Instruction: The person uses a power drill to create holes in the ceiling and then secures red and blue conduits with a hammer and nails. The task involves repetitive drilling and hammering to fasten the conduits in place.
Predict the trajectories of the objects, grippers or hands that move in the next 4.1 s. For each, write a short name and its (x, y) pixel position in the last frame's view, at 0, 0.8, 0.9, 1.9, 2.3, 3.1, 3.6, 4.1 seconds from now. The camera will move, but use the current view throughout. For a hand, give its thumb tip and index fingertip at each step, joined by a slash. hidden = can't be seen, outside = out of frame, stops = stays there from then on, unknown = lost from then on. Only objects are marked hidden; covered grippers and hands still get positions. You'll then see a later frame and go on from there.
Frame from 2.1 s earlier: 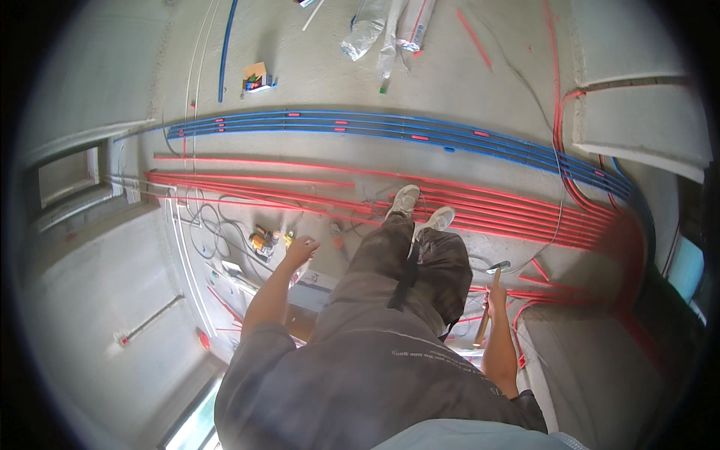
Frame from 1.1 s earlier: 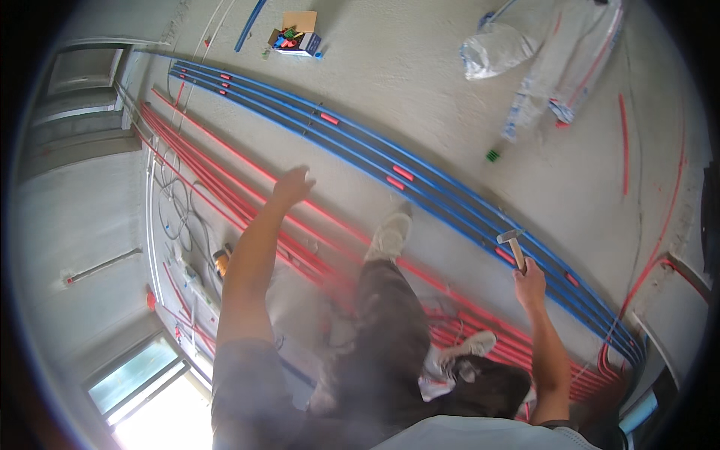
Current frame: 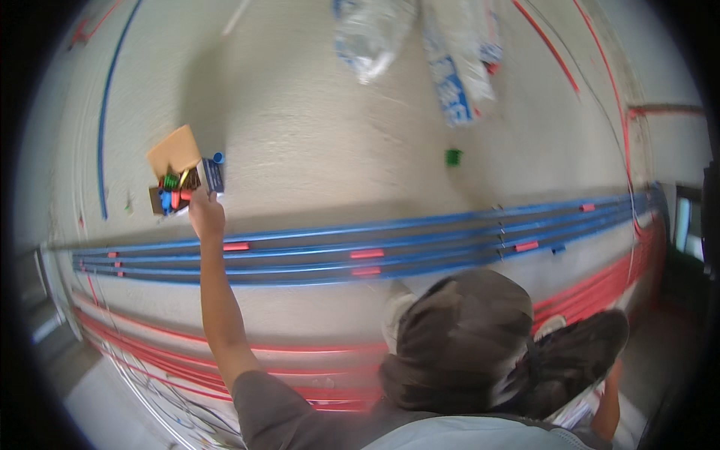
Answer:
wooden-handled hammer: hidden (575, 311) (573, 305) (577, 303) (577, 303) (577, 303) (568, 303) (609, 278)
small open cardboard box of fittings: (186, 177) (402, 204) stops
block of green wall plugs: (453, 157) (494, 155) (515, 166) (580, 245) (589, 247) (536, 232) (529, 228) (529, 228)
single green wall plug: hidden hidden hidden hidden hidden (577, 262) (576, 259) (612, 259)
left hand: (223, 185)/(217, 187) (488, 161)/(493, 143) (509, 174)/(514, 153) (581, 250)/(578, 243) (587, 250)/(586, 242) (545, 247)/(546, 237) (566, 254)/(567, 252) (605, 254)/(609, 253)
right hand: (608, 373)/(611, 373) (573, 320)/(573, 319) (571, 312)/(572, 310) (584, 248)/(577, 246) (593, 250)/(587, 248) (579, 290)/(581, 282) (574, 325)/(575, 314) (600, 295)/(597, 294)

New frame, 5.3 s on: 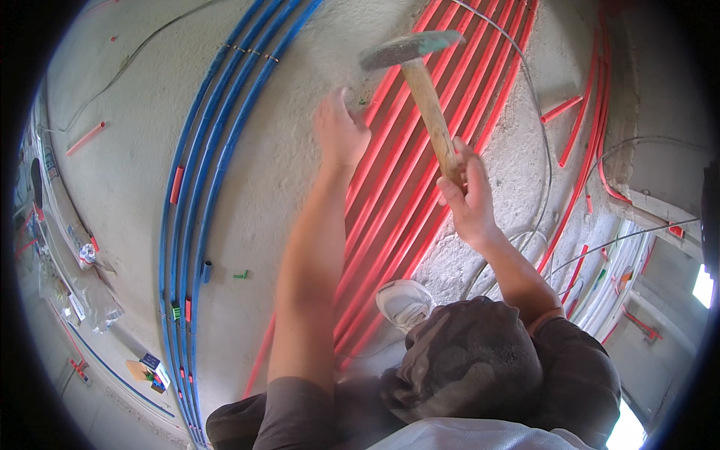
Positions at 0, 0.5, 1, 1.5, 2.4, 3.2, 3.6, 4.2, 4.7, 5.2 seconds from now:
wooden-handled hammer: (429, 107) (408, 130) (392, 123) (317, 156) (258, 335) (259, 339) (260, 344) (258, 343) (165, 295) (206, 334)
single green wall plug: (238, 277) (238, 277) (238, 277) (238, 277) (256, 355) hidden hidden hidden hidden hidden
single green wall plug: (246, 273) (246, 273) (246, 273) (246, 273) (246, 273) (246, 273) (246, 273) (246, 273) (246, 273) (241, 348)
left hand: (350, 109)/(344, 92) (369, 136)/(357, 138) (360, 141)/(352, 137) (253, 291)/(249, 283) (259, 357)/(254, 356) (257, 350)/(237, 354) (265, 363)/(248, 365) (268, 370)/(255, 368) (243, 283)/(234, 271) (245, 377)/(236, 374)
right hand: (442, 177)/(452, 153) (426, 184)/(436, 183) (413, 179)/(425, 179) (361, 214)/(369, 213) (291, 335)/(289, 322) (285, 330)/(281, 320) (280, 334)/(275, 326) (282, 336)/(281, 323) (217, 299)/(220, 285) (242, 328)/(245, 320)

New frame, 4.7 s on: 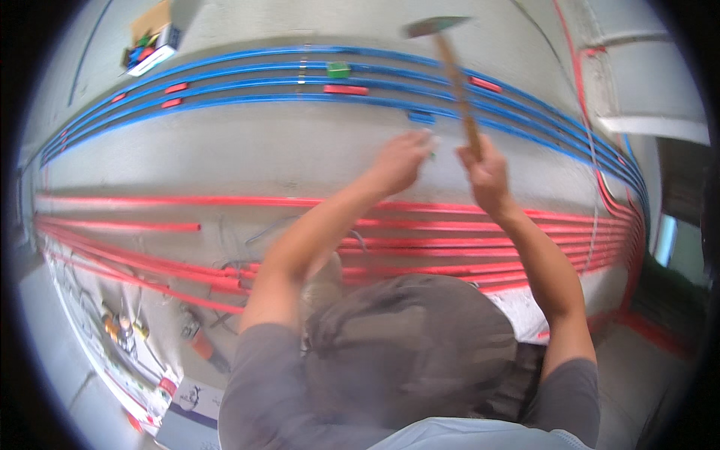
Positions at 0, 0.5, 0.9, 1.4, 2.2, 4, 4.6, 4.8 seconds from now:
wooden-handled hammer: (457, 85) (354, 117) (184, 155) (191, 129) (215, 124) (106, 169) (203, 128) (211, 133)
single green wall plug: (432, 155) (300, 162) (210, 175) (139, 192) (109, 187) (112, 179) hidden hidden
left hand: (414, 158)/(428, 147) (237, 182)/(237, 167) (124, 215)/(122, 215) (143, 192)/(140, 189) (113, 187)/(112, 187) (111, 189)/(100, 189) (111, 188)/(105, 183) (132, 185)/(132, 183)
right hand: (461, 150)/(466, 149) (379, 169)/(384, 170) (214, 179)/(230, 178) (209, 160)/(218, 159) (228, 161)/(238, 159) (125, 165)/(128, 158) (216, 135)/(225, 125) (239, 141)/(247, 139)

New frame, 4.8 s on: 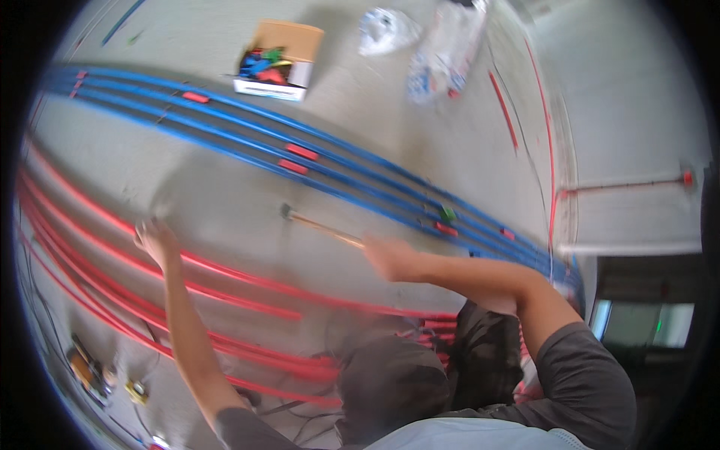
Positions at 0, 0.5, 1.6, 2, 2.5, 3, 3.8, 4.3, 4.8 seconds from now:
wooden-handled hammer: (324, 228) (347, 239) (346, 243) (347, 240) (346, 241) (346, 240) (485, 298) (508, 359) (520, 347)
bunch of wire-tied nails: hidden hidden hidden hidden (307, 61) (276, 151) (296, 237) stops
nail with tie wire: hidden hidden hidden hidden hidden hidden (254, 195) (542, 286) (525, 304)
left hand: (157, 223)/(153, 219) (255, 133)/(250, 116) (263, 72)/(260, 70) (277, 73)/(268, 74) (277, 55)/(273, 53) (220, 158)/(218, 151) (248, 202)/(240, 202) (540, 278)/(539, 277) (522, 307)/(519, 303)
right hand: (368, 254)/(369, 252) (379, 269)/(384, 260) (361, 260)/(368, 240) (366, 259)/(371, 238) (365, 258)/(370, 238) (367, 256)/(371, 237) (507, 306)/(508, 304) (500, 378)/(495, 382) (511, 356)/(506, 360)

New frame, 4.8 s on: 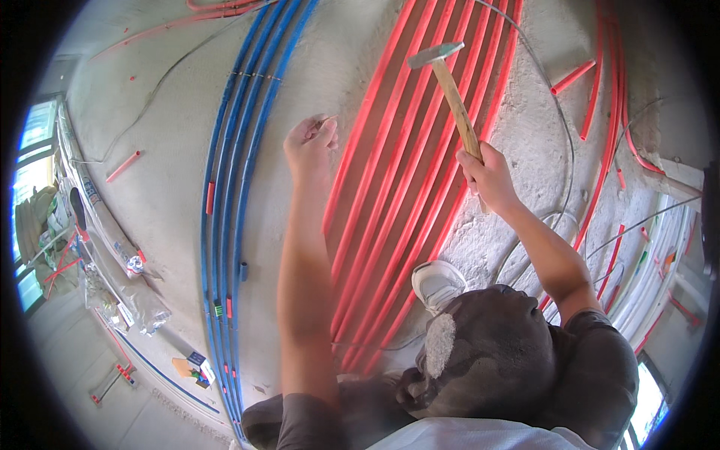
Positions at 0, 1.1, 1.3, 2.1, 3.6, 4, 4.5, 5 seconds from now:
wooden-handled hammer: (456, 107) (416, 97) (415, 103) (415, 109) (408, 120) (445, 125) (422, 139) (402, 124)
nail with tie wire: (323, 120) (364, 110) (362, 108) stops
left hand: (333, 122)/(331, 117) (371, 117)/(358, 107) (373, 108)/(352, 101) (370, 122)/(353, 109) (369, 131)/(364, 126) stops
right hand: (460, 152)/(466, 163) (440, 135)/(455, 135) (441, 150)/(453, 147) (442, 161)/(449, 146) (431, 160)/(441, 152) (434, 178)/(435, 181) (412, 189)/(416, 193) (423, 166)/(435, 161)

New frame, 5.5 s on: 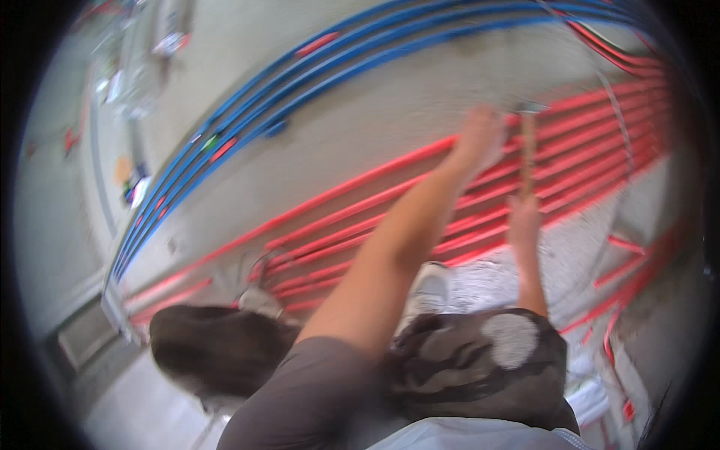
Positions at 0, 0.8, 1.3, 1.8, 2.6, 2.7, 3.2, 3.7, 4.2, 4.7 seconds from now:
wooden-handled hammer: (529, 152) (361, 167) (292, 244) (288, 246) (287, 245) (288, 244) (278, 229) (269, 232) (269, 234) (269, 227)
nail with tie wire: hidden hidden (233, 233) (250, 226) (245, 228) (245, 227) (248, 229) (246, 230) stops
left hand: (500, 135)/(496, 128) (199, 238)/(197, 238) (231, 237)/(230, 235) (243, 228)/(248, 220) (246, 229)/(245, 224) (247, 228)/(246, 224) (247, 233)/(247, 225) (246, 233)/(237, 216) (252, 243)/(238, 212) (245, 241)/(231, 224)
right hand: (513, 196)/(519, 198) (379, 212)/(386, 201) (312, 251)/(313, 242) (306, 252)/(309, 243) (311, 253)/(311, 244) (312, 254)/(312, 245) (294, 253)/(296, 244) (287, 251)/(293, 243) (286, 255)/(287, 244) (282, 253)/(286, 243)

